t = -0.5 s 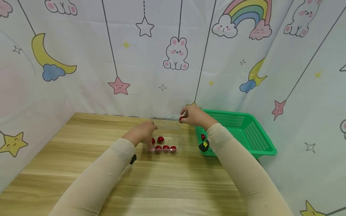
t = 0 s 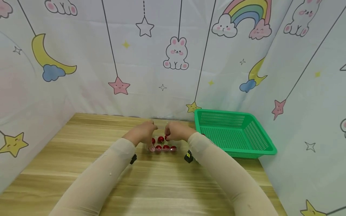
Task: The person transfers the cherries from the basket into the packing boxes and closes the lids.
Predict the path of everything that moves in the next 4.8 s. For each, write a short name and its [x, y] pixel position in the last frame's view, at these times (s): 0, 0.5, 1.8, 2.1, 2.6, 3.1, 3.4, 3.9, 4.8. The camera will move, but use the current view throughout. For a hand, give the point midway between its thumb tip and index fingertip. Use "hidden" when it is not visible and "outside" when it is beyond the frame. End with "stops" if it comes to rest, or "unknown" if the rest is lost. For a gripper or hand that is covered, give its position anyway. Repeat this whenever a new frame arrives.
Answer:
red cherry: [204, 138] [204, 138] [204, 138] [205, 136] [206, 132] [207, 128] [205, 118] [175, 131] [170, 144]
left hand: [154, 138] [154, 138] [154, 138] [154, 138] [154, 138] [154, 138] [154, 138] [154, 138] [152, 128]
right hand: [164, 137] [161, 139] [197, 129] [197, 134] [198, 136] [202, 127] [200, 118] [171, 132] [169, 124]

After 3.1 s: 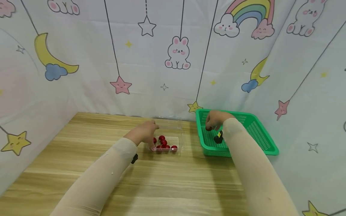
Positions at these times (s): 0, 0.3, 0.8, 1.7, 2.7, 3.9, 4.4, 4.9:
clear plastic clamshell box: [166, 142] [166, 142] [166, 142] [165, 141] [164, 141] [165, 135] [164, 132] [163, 132]
red cherry: [164, 143] [164, 143] [164, 143] [164, 143] [164, 143] [162, 138] [161, 135] [160, 133]
red cherry: [209, 128] [207, 118] [176, 131] [171, 144] [171, 144] [170, 138] [169, 136] [168, 134]
left hand: [156, 138] [156, 138] [156, 138] [153, 128] [149, 128] [150, 121] [148, 128] [146, 126]
right hand: [203, 127] [202, 118] [173, 131] [170, 124] [178, 126] [182, 122] [179, 125] [178, 128]

